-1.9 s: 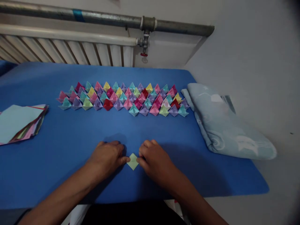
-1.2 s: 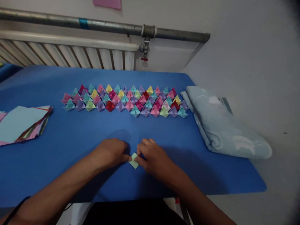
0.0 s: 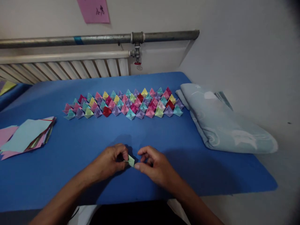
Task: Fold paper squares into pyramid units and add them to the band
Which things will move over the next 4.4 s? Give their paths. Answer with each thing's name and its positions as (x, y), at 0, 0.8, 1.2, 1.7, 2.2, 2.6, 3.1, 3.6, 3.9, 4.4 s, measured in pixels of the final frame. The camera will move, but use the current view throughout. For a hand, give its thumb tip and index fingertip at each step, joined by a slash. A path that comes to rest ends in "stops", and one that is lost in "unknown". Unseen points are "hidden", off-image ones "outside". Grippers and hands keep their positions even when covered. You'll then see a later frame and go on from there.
left hand: (126, 162)/(125, 162) (130, 158)/(134, 157) (129, 167)/(135, 165) (130, 168)/(134, 166) (130, 163)/(133, 164) (131, 160)/(130, 167) (129, 165)/(133, 162) (124, 176)/(134, 164) (122, 176)/(134, 167) (118, 179)/(130, 167)
right hand: (136, 165)/(137, 156) (140, 159)/(136, 163) (140, 167)/(138, 171) (142, 168)/(139, 171) (140, 162)/(139, 167) (138, 161)/(140, 165) (137, 161)/(140, 163) (145, 161)/(144, 164) (135, 165)/(132, 168) (135, 165)/(132, 165)

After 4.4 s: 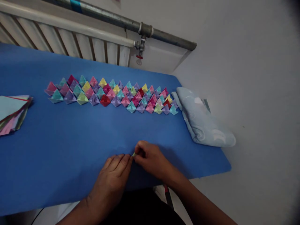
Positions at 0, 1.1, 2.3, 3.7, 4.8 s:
light green origami unit: (134, 154) (136, 154) (130, 159) (130, 156) (126, 138)
left hand: (122, 169)/(133, 158) (121, 168)/(133, 158) (121, 153)/(126, 150) (120, 151)/(121, 154) (120, 135)/(124, 134)
right hand: (138, 156)/(137, 156) (142, 155)/(141, 155) (140, 157)/(135, 154) (142, 157)/(138, 161) (136, 151)/(131, 153)

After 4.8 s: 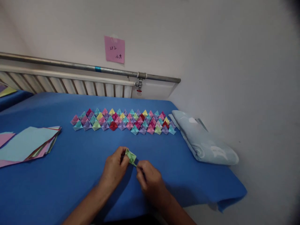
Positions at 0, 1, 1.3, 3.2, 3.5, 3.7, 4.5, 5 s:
light green origami unit: (131, 157) (124, 146) (124, 146) (120, 149) (120, 151) (118, 151) (123, 149) (122, 149)
left hand: (126, 154)/(130, 154) (122, 142)/(123, 144) (121, 142)/(122, 144) (119, 144)/(124, 142) (119, 147)/(124, 149) (118, 147)/(121, 151) (120, 146)/(121, 147) (119, 146)/(121, 147)
right hand: (140, 169)/(136, 171) (127, 142)/(127, 144) (127, 142)/(127, 143) unknown

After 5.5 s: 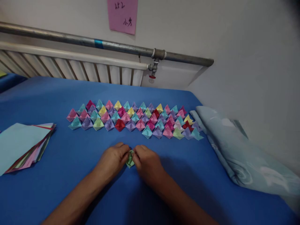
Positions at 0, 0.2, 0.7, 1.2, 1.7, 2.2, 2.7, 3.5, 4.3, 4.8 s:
light green origami unit: (130, 159) (130, 161) (131, 160) (130, 160) (128, 156) (128, 154) (128, 153) (133, 134) (136, 132) (136, 132)
left hand: (128, 152)/(128, 158) (128, 153)/(127, 158) (126, 153)/(126, 157) (127, 152)/(126, 156) (119, 149)/(119, 147) (119, 148)/(118, 148) stops
right hand: (134, 153)/(134, 156) (135, 153)/(133, 155) (135, 151)/(134, 155) (134, 152)/(133, 155) (145, 150)/(144, 153) (126, 166)/(125, 167) (129, 164)/(126, 167) (136, 140)/(133, 142) (129, 153)/(126, 155) (131, 149)/(129, 143)

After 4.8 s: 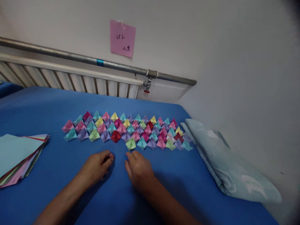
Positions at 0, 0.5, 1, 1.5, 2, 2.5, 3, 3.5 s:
left hand: (115, 159)/(113, 162) (116, 159)/(114, 162) (116, 159)/(114, 162) (115, 159)/(113, 162) (116, 156)/(116, 158) (131, 143)/(129, 143) (132, 143)/(127, 139) (132, 145)/(127, 140)
right hand: (126, 161)/(125, 155) (128, 160)/(128, 152) (128, 160)/(127, 152) (129, 159)/(128, 154) (135, 170)/(134, 176) (142, 191)/(141, 197) (141, 212)/(141, 216) (142, 224)/outside

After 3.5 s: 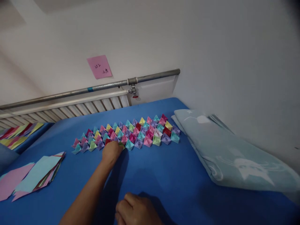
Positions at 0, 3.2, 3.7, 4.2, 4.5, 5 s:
light blue paper square: (39, 173) (39, 173) (37, 171) (33, 177) (53, 186) outside
left hand: (122, 148)/(119, 145) (80, 184)/(78, 176) (39, 184)/(33, 180) (39, 185)/(34, 180) (50, 206)/(57, 199) outside

